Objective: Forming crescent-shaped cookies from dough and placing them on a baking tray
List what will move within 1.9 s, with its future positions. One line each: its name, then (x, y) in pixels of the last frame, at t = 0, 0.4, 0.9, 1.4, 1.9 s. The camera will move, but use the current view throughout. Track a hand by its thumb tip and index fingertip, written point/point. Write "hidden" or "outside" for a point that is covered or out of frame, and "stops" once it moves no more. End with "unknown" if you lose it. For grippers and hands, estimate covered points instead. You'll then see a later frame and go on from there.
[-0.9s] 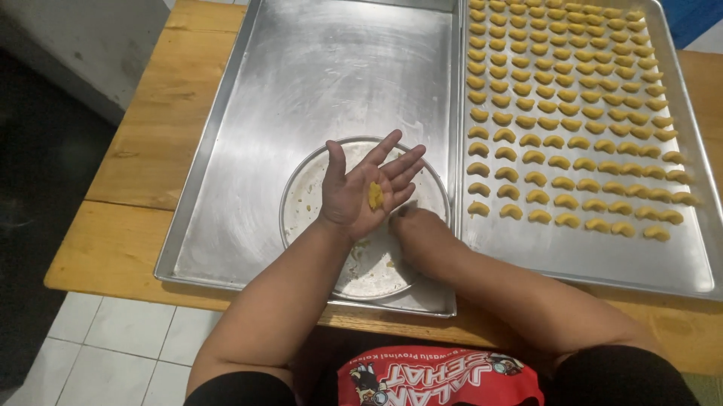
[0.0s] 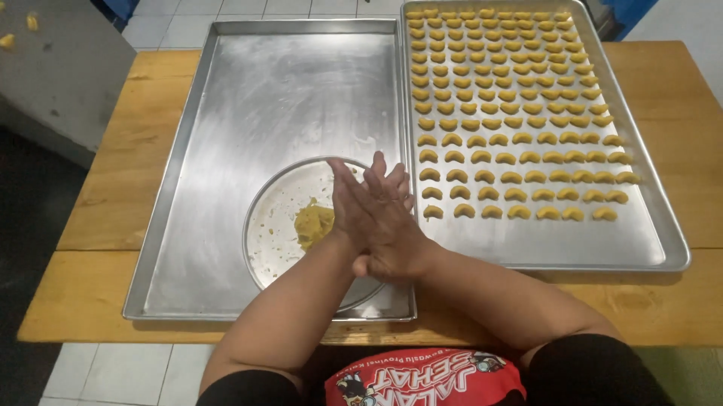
left hand: (334, 156)/(386, 154) (335, 176)/(385, 162) (324, 168)/(392, 159) (329, 165)/(390, 152) (330, 165)/(405, 151)
right hand: (359, 260)/(345, 177) (365, 272)/(356, 189) (358, 249)/(354, 183) (368, 211)/(364, 167) (378, 202)/(382, 150)

